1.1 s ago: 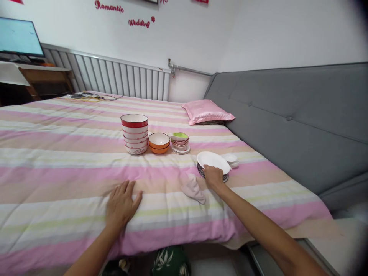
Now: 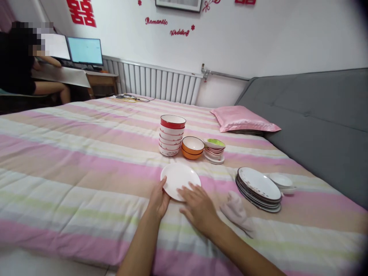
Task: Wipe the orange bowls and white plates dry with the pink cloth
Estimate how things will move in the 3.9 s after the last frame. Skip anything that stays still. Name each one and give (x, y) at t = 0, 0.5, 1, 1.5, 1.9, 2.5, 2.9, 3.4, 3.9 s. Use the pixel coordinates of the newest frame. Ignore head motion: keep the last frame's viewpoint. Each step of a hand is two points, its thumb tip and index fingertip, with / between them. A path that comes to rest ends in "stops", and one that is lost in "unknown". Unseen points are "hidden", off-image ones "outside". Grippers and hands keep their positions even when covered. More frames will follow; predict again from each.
plain white plate: (181, 181) (178, 183) (177, 184) (179, 180) (179, 180) (183, 180) (185, 181) (188, 183) (192, 183)
pink cloth: (237, 212) (221, 195) (174, 173) (164, 175) (184, 192) (183, 161) (182, 163) (182, 155) (194, 155)
left hand: (166, 175)/(171, 172) (164, 181)/(166, 176) (162, 180)/(167, 176) (159, 177)/(167, 170) (162, 175)/(172, 171) (172, 177)/(172, 174) (175, 176)/(174, 174) (177, 175)/(177, 174) (182, 174)/(183, 175)
right hand: (184, 203)/(181, 188) (217, 190)/(215, 181) (173, 171)/(175, 163) (166, 184)/(157, 176) (188, 200)/(179, 197) (187, 159)/(185, 152) (188, 163)/(179, 153) (182, 166)/(177, 154) (192, 155)/(198, 143)

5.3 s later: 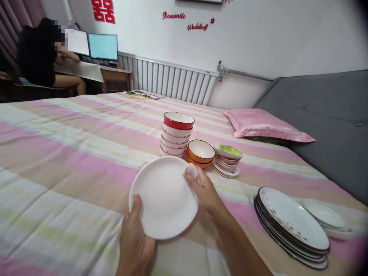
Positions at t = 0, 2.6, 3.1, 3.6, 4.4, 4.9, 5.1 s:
plain white plate: (164, 197) (173, 195) (175, 195) (176, 194) (171, 199) (178, 203) (180, 205)
pink cloth: (191, 172) (194, 176) (194, 175) (191, 179) (184, 187) (189, 181) (177, 182)
right hand: (186, 174)/(185, 169) (189, 179)/(190, 175) (190, 177)/(190, 174) unknown

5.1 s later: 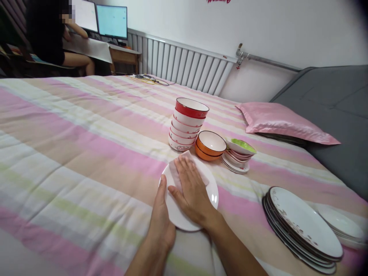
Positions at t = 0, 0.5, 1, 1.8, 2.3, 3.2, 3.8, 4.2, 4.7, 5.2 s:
plain white plate: (189, 193) (183, 188) (179, 186) (180, 188) (180, 188) (179, 189) (180, 189) (180, 189) (175, 186) (179, 187)
pink cloth: (187, 170) (183, 191) (197, 175) (195, 169) (201, 177) (181, 186) (183, 186) (189, 184) (183, 182) (185, 180)
left hand: (169, 175)/(178, 171) (158, 176)/(177, 176) (152, 177)/(168, 170) (154, 178)/(168, 171) (153, 179)/(166, 172) (156, 177)/(173, 169) (156, 177)/(172, 169) (154, 178)/(169, 170) (151, 179)/(168, 170) (154, 179)/(168, 169)
right hand: (169, 187)/(176, 160) (168, 214)/(165, 214) (196, 186)/(185, 179) (193, 170)/(195, 156) (208, 167)/(209, 163) (183, 185)/(184, 183) (194, 180)/(188, 169) (225, 165)/(216, 158) (167, 197)/(178, 168) (164, 200)/(174, 168)

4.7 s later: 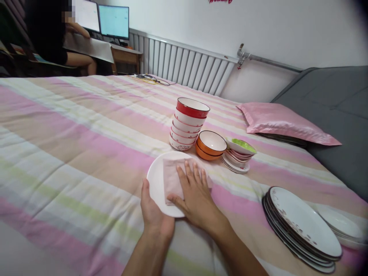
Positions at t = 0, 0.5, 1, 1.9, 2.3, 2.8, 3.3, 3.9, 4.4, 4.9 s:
plain white plate: (175, 184) (179, 185) (183, 187) (192, 197) (193, 196) (182, 188) (171, 181) (162, 178) (181, 180) (190, 189)
pink cloth: (183, 180) (185, 178) (193, 174) (190, 173) (197, 167) (191, 161) (186, 167) (176, 185) (186, 184) (205, 182)
left hand: (152, 177)/(168, 168) (155, 176)/(169, 168) (160, 177)/(171, 169) (170, 178)/(176, 171) (171, 177)/(183, 174) (157, 177)/(172, 170) (143, 177)/(159, 167) (132, 177)/(155, 166) (150, 178)/(166, 167) (164, 181)/(179, 171)
right hand: (168, 195)/(178, 167) (164, 198)/(174, 166) (171, 185)/(179, 160) (164, 200)/(165, 167) (186, 174)/(183, 155) (193, 172)/(190, 154) (190, 181)/(185, 163) (169, 206)/(155, 189) (168, 202)/(156, 174) (183, 180)/(183, 158)

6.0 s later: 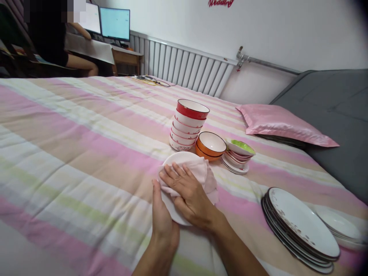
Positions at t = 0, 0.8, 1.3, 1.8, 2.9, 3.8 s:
plain white plate: (186, 189) (177, 184) (156, 172) (166, 169) (178, 185) (174, 167)
pink cloth: (194, 179) (188, 183) (178, 173) (186, 163) (194, 171) (197, 168)
left hand: (158, 178)/(171, 168) (148, 178)/(167, 170) (119, 182)/(139, 164) (143, 179)/(154, 166) (154, 171)/(162, 167) (181, 184)/(175, 172)
right hand: (177, 195)/(159, 174) (192, 218)/(175, 224) (181, 182)/(189, 177) (183, 174)/(198, 159) (199, 165)/(195, 159) (203, 161)/(198, 155)

